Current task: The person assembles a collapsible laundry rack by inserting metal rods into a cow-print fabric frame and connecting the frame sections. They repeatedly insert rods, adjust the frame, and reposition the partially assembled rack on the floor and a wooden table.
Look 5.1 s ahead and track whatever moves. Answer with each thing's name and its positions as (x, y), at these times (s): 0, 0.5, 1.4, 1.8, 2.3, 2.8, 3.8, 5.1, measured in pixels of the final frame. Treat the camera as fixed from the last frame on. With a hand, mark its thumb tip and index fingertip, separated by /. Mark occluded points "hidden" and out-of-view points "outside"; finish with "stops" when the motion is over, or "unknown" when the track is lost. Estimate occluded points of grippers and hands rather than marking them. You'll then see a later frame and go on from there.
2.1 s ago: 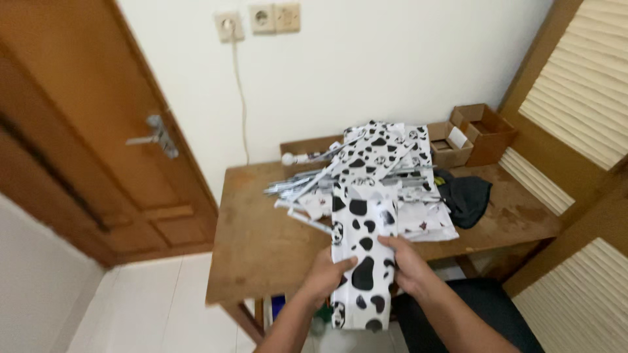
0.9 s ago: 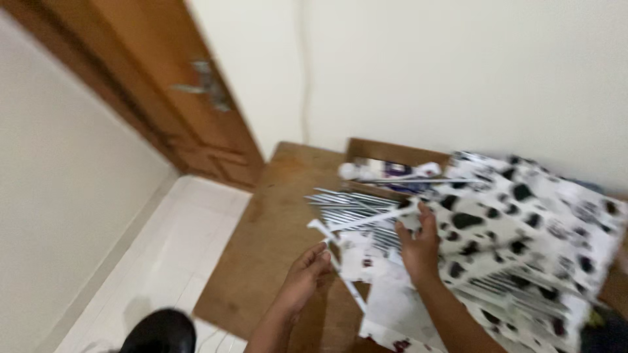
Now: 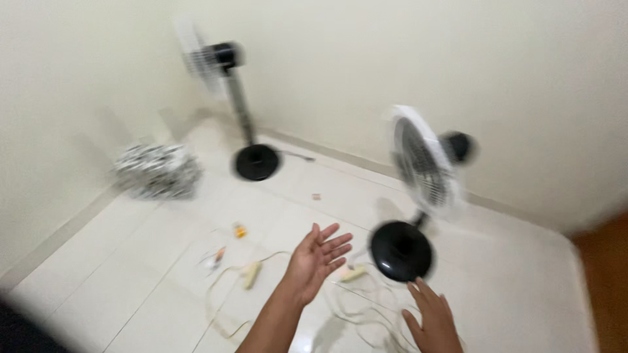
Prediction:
cow-print fabric rack: (157, 170) (157, 170) (157, 170) (157, 170) (157, 170) (154, 183) (36, 212) (129, 212)
metal rod: hidden (95, 177) (95, 177) (95, 177) (95, 177) (97, 190) (62, 172) outside
metal rod: hidden (120, 147) (120, 147) (120, 147) (120, 147) (121, 149) (92, 136) (54, 306)
metal rod: hidden (179, 146) (179, 146) (179, 146) (179, 146) (182, 146) (128, 235) (108, 328)
metal rod: hidden (160, 178) (160, 178) (160, 178) (160, 178) (160, 184) (56, 286) hidden
left hand: (314, 224)/(339, 227) (147, 326)/(173, 312) outside outside outside/(5, 297) (0, 268)/(19, 267) outside (25, 272)/(33, 252)
right hand: (405, 311)/(411, 281) (303, 261)/(301, 245) (121, 216)/(125, 208) (89, 199)/(98, 197) (95, 195)/(110, 188) (93, 183)/(99, 183) (68, 157)/(88, 158) (22, 270)/(30, 291)

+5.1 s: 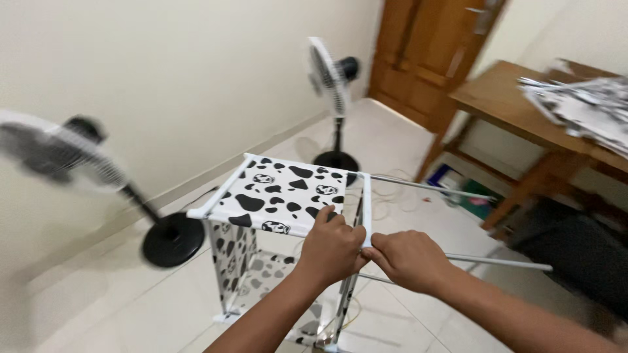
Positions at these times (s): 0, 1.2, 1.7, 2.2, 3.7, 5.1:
cow-print fabric rack: (280, 240) (391, 147) (403, 90) (417, 68) (424, 67) (440, 43)
metal rod: (461, 258) (608, 161) outside (522, 106) (494, 109) (516, 64)
metal rod: (432, 188) (505, 80) outside outside outside outside
metal rod: (383, 280) (489, 193) (488, 92) (486, 34) (486, 47) (527, 68)
metal rod: hidden hidden (531, 115) (539, 38) (536, 46) (513, 85)
left hand: (370, 251)/(350, 246) (440, 123)/(422, 124) (451, 31)/(428, 39) (450, 1)/(437, 10) (454, 9)/(446, 13) (491, 35)/(484, 32)
right hand: (367, 254)/(382, 257) outside (624, 161)/(617, 154) (507, 131)/(512, 120) (474, 132)/(476, 130) (535, 20)/(546, 2)

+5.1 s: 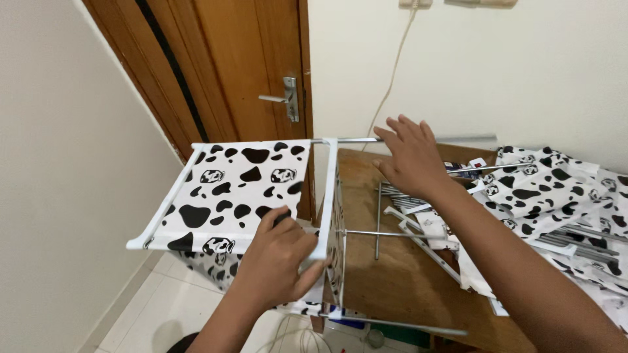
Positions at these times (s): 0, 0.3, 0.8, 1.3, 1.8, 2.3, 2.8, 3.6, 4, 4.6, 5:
metal rod: (417, 139) (417, 153) (439, 171) (441, 169) (442, 170) (412, 173) (434, 174) (432, 170) (399, 165) (398, 166) (427, 165)
metal rod: (397, 234) (398, 242) (395, 251) (399, 251) stops
metal rod: (402, 326) (401, 335) hidden hidden hidden hidden hidden (368, 342) (366, 339) stops
left hand: (324, 259)/(309, 250) (332, 233)/(305, 238) (348, 171)/(342, 158) (348, 170)/(341, 162) (345, 174)/(345, 160) (347, 173)/(343, 160) (343, 173)/(340, 161) (343, 170)/(338, 158) (347, 169)/(339, 158) (347, 164)/(337, 156) (339, 170)/(335, 155)
right hand: (374, 162)/(377, 131) (366, 156)/(370, 154) (352, 165)/(358, 174) (349, 168)/(352, 165) (357, 167)/(370, 168) (347, 163)/(355, 177) (350, 169)/(356, 164) (346, 166)/(351, 162) (346, 161)/(354, 171) (346, 160)/(352, 176) (347, 163)/(354, 161)

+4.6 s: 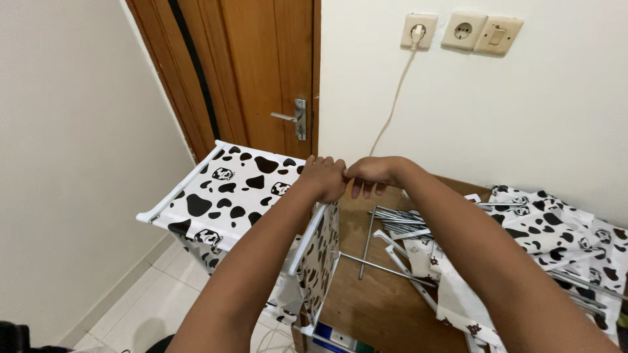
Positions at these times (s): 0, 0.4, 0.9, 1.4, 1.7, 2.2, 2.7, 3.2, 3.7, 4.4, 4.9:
cow-print fabric rack: (250, 226) (251, 225) (252, 224) (248, 222) (252, 217) (252, 213) (259, 216) (252, 219) (247, 234) (255, 231) (253, 205)
metal rod: (392, 183) (422, 186) (426, 184) (433, 184) (450, 181) (392, 214) (382, 211) stops
metal rod: (389, 270) (391, 270) (391, 270) (391, 264) (396, 260) (387, 238) (376, 251) (375, 258) (395, 268) (407, 279) (387, 239)
metal rod: (343, 348) (343, 347) (347, 349) (358, 348) (356, 339) (366, 311) (375, 300) (379, 310) (376, 346) (359, 350) (340, 311)
left hand: (346, 177)/(339, 169) (339, 182)/(337, 168) (342, 179)/(340, 169) (345, 180)/(341, 170) (336, 182)/(333, 175) (331, 181)/(329, 170) (331, 186)/(330, 172) (329, 187)/(329, 175) (336, 189)/(336, 181) (341, 192)/(341, 186) (257, 202)/(250, 198)
right hand: (347, 173)/(351, 189) (348, 176)/(356, 176) (346, 176)/(355, 179) (347, 173)/(351, 183) (377, 176)/(381, 172) (369, 235)/(363, 233) (366, 247)/(358, 245) (381, 255)/(374, 250) (379, 259)/(374, 257) (375, 267)/(375, 263) (377, 229)/(370, 235)

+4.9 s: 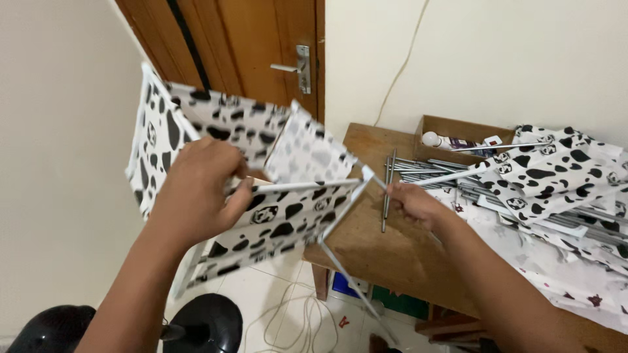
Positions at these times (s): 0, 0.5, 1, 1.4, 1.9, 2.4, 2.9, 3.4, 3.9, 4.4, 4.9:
cow-print fabric rack: (245, 181) (278, 182) (290, 176) (288, 175) (284, 185) (282, 180) (286, 186) (280, 182) (287, 179) (307, 174) (308, 178)
metal rod: (391, 181) (391, 181) (391, 181) (391, 181) (391, 181) (391, 181) (391, 181) (391, 181) (391, 181) (391, 181) (393, 157)
metal rod: (402, 201) (410, 189) (424, 197) (432, 207) (420, 198) (428, 192) (433, 207) (448, 220) (427, 209) (397, 184) (394, 177)
metal rod: (358, 292) (399, 260) (417, 254) (420, 252) (418, 254) (416, 249) (419, 248) (419, 246) (431, 242) (428, 220) (428, 223)
left hand: (245, 184)/(236, 180) (259, 235)/(240, 234) (385, 184)/(389, 156) (393, 179)/(395, 166) (394, 179)/(394, 165) (396, 177)/(396, 167) (395, 177)/(398, 163) (397, 174)/(397, 165) (399, 172)/(386, 146) (410, 178)/(391, 154) (408, 179)/(389, 157)
right hand: (391, 191)/(383, 198) (402, 180)/(396, 186) (406, 185)/(402, 190) (398, 175)/(394, 190) (393, 182)/(396, 184) (397, 180)/(399, 190) (398, 175)/(397, 189) (434, 208)/(432, 207) (419, 171)/(414, 174) (386, 164)/(390, 156) (377, 181)/(386, 170)

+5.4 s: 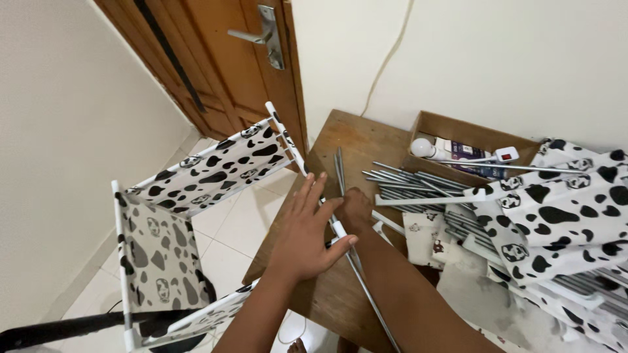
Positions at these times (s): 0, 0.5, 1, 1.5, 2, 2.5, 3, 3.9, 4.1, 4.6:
cow-print fabric rack: (221, 230) (213, 229) (236, 178) (250, 177) (241, 175) (225, 186) (153, 190) (265, 174) (273, 160) (269, 160)
metal rod: (339, 191) (360, 189) (493, 136) (483, 141) (478, 158) stops
metal rod: (343, 196) (363, 195) (487, 147) (482, 153) stops
metal rod: (350, 221) (364, 209) (505, 138) (504, 140) (489, 166) stops
metal rod: (376, 304) (372, 304) (401, 275) (403, 272) (377, 279) (375, 297) (353, 303) (446, 254) (449, 241) (441, 259)
left hand: (354, 238)/(339, 199) (351, 231)/(331, 204) (377, 187)/(368, 152) (378, 191)/(364, 166) (368, 195)/(357, 153) (264, 242)/(221, 226) (164, 268)/(98, 278) (362, 198)/(386, 151) (383, 176)/(407, 148) (382, 173)/(396, 150)
right hand: (331, 204)/(347, 198) (357, 194)/(366, 191) (493, 151)/(492, 149) (477, 144)/(474, 134) (359, 231)/(361, 217) (344, 225)/(337, 229) (311, 209)/(305, 215) (390, 172)/(383, 175) (402, 168)/(392, 177) (394, 175)/(397, 191)

